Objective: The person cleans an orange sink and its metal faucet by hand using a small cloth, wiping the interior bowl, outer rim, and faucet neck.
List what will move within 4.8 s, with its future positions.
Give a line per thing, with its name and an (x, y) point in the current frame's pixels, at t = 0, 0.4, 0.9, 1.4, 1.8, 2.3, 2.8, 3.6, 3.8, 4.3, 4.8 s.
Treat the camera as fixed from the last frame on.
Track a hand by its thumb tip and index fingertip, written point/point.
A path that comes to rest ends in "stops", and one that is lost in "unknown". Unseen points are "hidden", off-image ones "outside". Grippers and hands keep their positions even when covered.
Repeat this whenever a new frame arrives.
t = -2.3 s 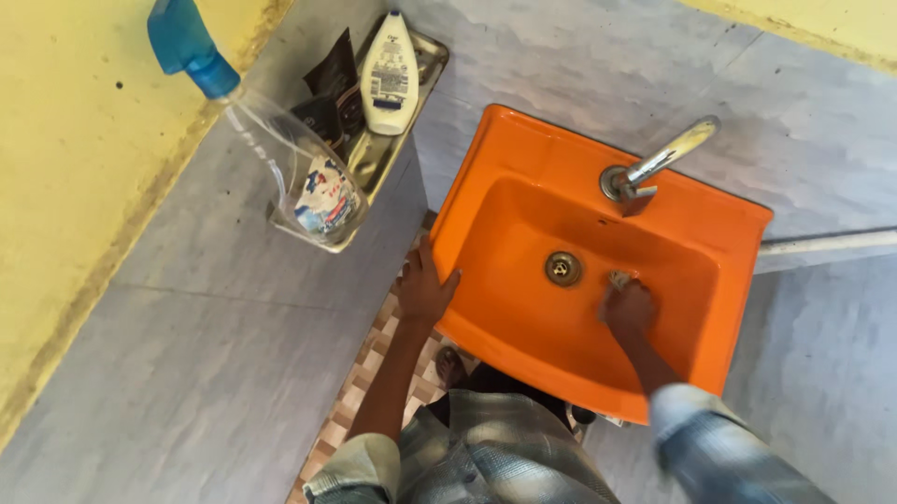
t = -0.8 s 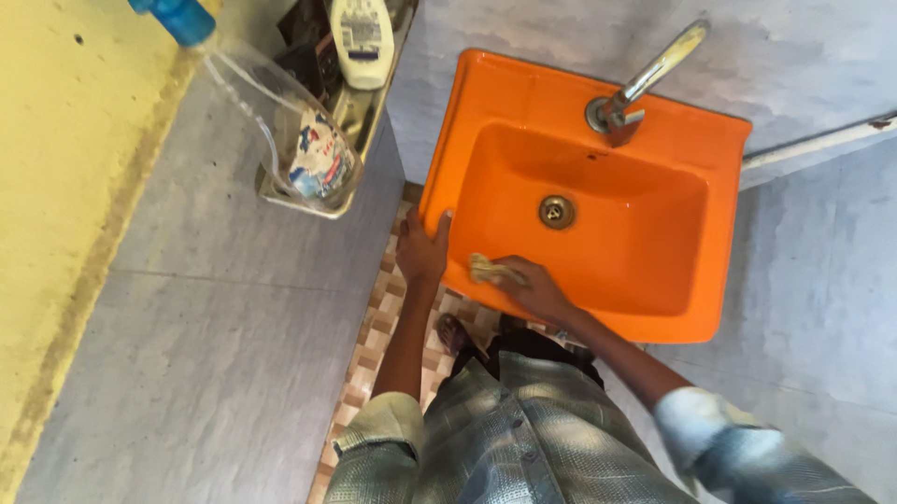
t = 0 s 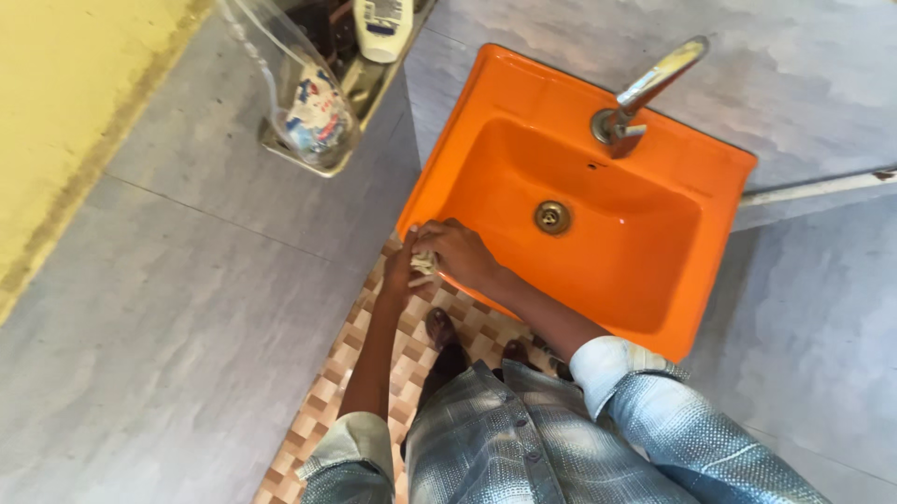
small beige cloth: (425, 262) (553, 343) (550, 344) (641, 356) (685, 275) (664, 352) (690, 257) (669, 305) (676, 313) (672, 165) (687, 169)
left hand: (411, 232)/(423, 250) (451, 256)/(459, 266) (488, 287)/(469, 292) (566, 316)/(545, 306) (593, 339)/(555, 316) (597, 340)/(555, 313) (601, 339)/(561, 314) (570, 271)/(557, 247) (581, 282)/(570, 258) (516, 250)/(507, 236) (449, 236)/(436, 209)
right hand: (441, 255)/(413, 250) (545, 357)/(552, 330) (536, 350)/(539, 306) (627, 362)/(634, 330) (708, 254)/(687, 249) (686, 333)/(652, 328) (694, 236)/(668, 239) (674, 283)/(648, 283) (685, 287)/(656, 289) (643, 166)/(680, 146) (682, 168)/(707, 161)

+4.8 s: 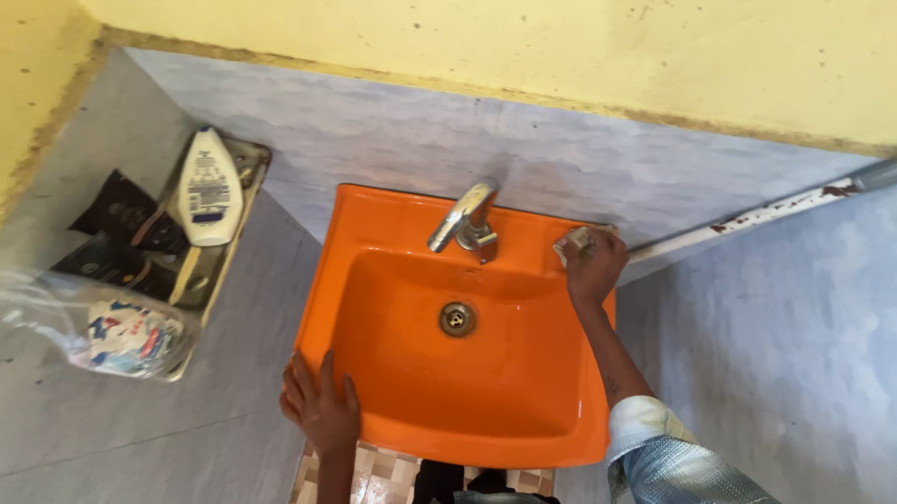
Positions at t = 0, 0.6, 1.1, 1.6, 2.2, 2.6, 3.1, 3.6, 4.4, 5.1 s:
small beige cloth: (573, 244) (493, 225) (527, 241) (601, 302) (593, 402) (554, 293) (440, 281) (470, 294) (367, 283) (561, 287)
left hand: (346, 376)/(326, 351) (335, 379)/(325, 356) (328, 383)/(327, 358) (332, 389)/(332, 361) (334, 383)/(330, 361) (334, 370)/(310, 346) (347, 295)/(312, 273) (341, 276)/(316, 260) stops
right hand: (568, 244)/(589, 232) (502, 243)/(490, 224) (542, 250)/(524, 229) (605, 313)/(602, 291) (582, 415)/(593, 391) (560, 311)/(552, 300) (440, 288)/(438, 284) (466, 304)/(464, 295) (366, 298)/(367, 289) (561, 307)/(561, 291)

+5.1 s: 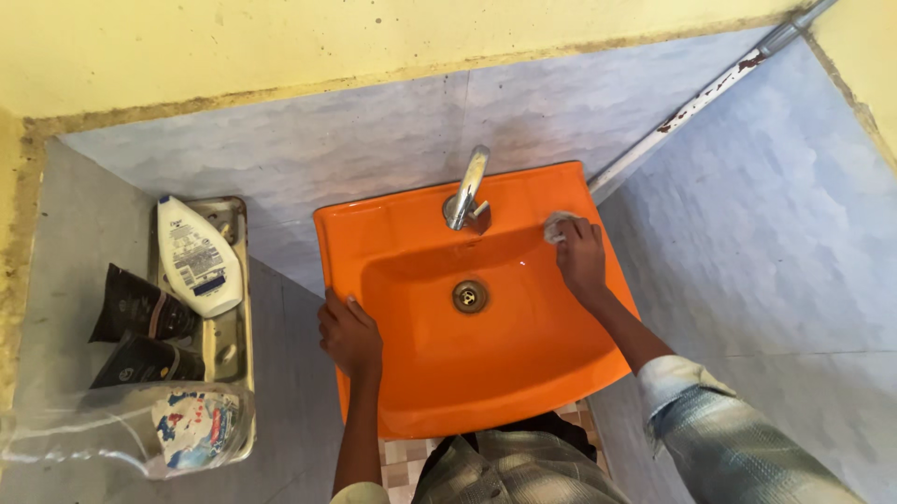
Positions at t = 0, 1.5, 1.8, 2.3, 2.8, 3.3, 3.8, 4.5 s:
small beige cloth: (558, 227) (392, 390) (522, 336) (388, 373) (531, 316) (419, 389) (525, 349) (532, 332)
left hand: (351, 297)/(328, 291) (378, 348)/(336, 332) (373, 356)/(330, 341) (363, 356)/(327, 344) (367, 357)/(327, 346) (364, 351)/(321, 343) (379, 382)/(332, 392) (403, 390)/(355, 406)
right hand: (564, 244)/(560, 230) (395, 393)/(389, 380) (510, 335)/(508, 331) (397, 378)/(392, 364) (537, 327)/(537, 320) (420, 397)/(410, 385) (520, 363)/(517, 353) (523, 339)/(527, 339)

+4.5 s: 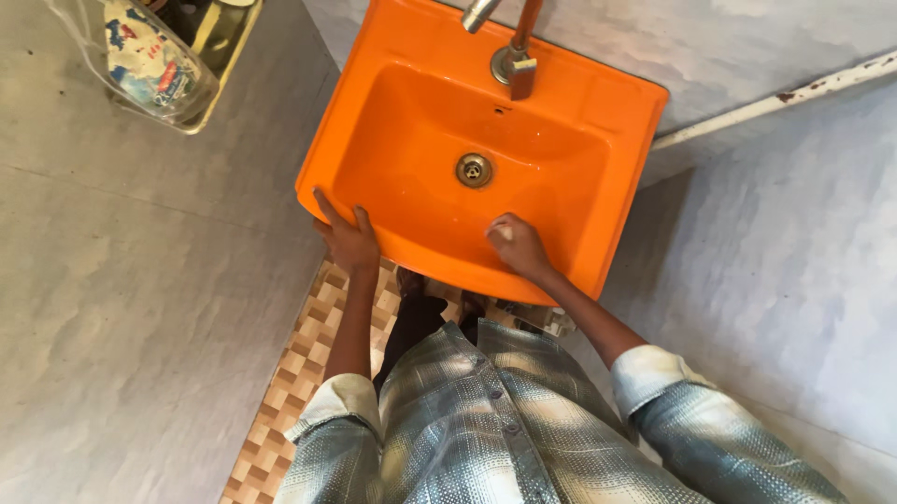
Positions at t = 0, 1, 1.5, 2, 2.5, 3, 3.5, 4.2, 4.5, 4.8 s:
small beige cloth: (500, 231) (516, 189) (434, 190) (460, 190) (465, 194) (458, 199) (432, 135) (465, 173) (465, 165) (455, 161)
metal faucet handle: (523, 73) (523, 73) (523, 73) (523, 73) (523, 73) (502, 91) (514, 87) (515, 70) stops
left hand: (359, 205)/(312, 190) (355, 173)/(320, 141) (356, 167)/(319, 139) (380, 180)/(369, 150) (474, 243)/(481, 210) (442, 196)/(449, 200) (410, 132)/(428, 140) (444, 150)/(453, 160) (452, 154)/(465, 168) (441, 151)/(458, 165)
right hand: (487, 229)/(493, 236) (525, 193)/(521, 183) (443, 212)/(442, 184) (484, 172)/(487, 161) (534, 80)/(500, 105) (510, 88)/(500, 110) (520, 85)/(515, 106) (480, 146)/(466, 156) (475, 140)/(463, 154) (458, 125)/(449, 144)

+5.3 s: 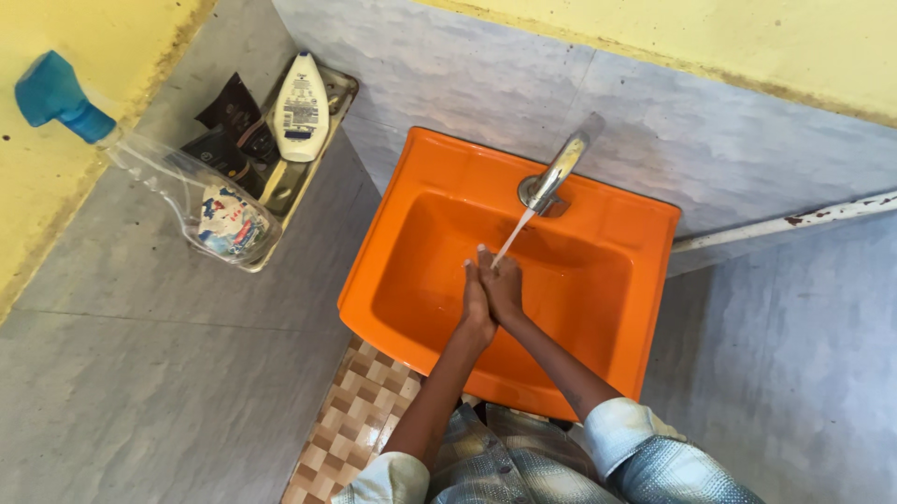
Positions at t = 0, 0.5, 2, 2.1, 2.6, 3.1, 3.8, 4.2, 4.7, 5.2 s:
small beige cloth: (487, 282) (484, 288) (505, 287) (498, 287) (463, 184) (415, 172) (390, 175) (403, 166) (426, 179) (437, 183)
left hand: (465, 264)/(489, 267) (471, 257)/(488, 262) (480, 270)/(481, 256) (469, 261)/(465, 247) (413, 227)/(388, 199) (415, 224)/(387, 191) (418, 225)/(378, 198) (416, 220)/(378, 192) (411, 219)/(399, 191) (411, 222)/(401, 195)
right hand: (481, 250)/(490, 282) (494, 253)/(488, 257) (532, 259)/(496, 265) (524, 261)/(493, 268) (446, 203)/(456, 169) (411, 189)/(405, 172) (388, 205)/(381, 192) (410, 193)/(395, 162) (424, 205)/(418, 178) (434, 210)/(430, 184)

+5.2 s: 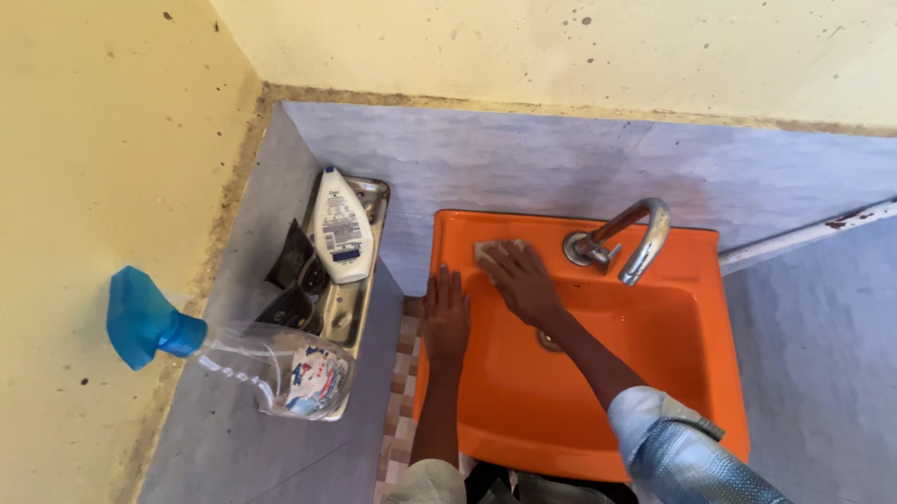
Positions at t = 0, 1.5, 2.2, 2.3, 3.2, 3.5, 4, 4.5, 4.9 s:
small beige cloth: (491, 253) (501, 237) (488, 251) (487, 251) (488, 255) (486, 253) (486, 245) (473, 246) (534, 232)
left hand: (468, 296)/(454, 272) (463, 286)/(454, 258) (465, 283)/(454, 254) (465, 283)/(453, 254) (468, 280)/(457, 251) (469, 277)/(456, 250) (467, 278)/(453, 246) (468, 281)/(445, 248) (465, 281)/(445, 247)
right hand: (495, 282)/(486, 257) (506, 253)/(500, 231) (494, 264)/(487, 247) (494, 263)/(486, 246) (498, 265)/(488, 249) (497, 265)/(486, 249) (490, 256)/(480, 247) (483, 261)/(476, 249) (533, 253)/(530, 230)

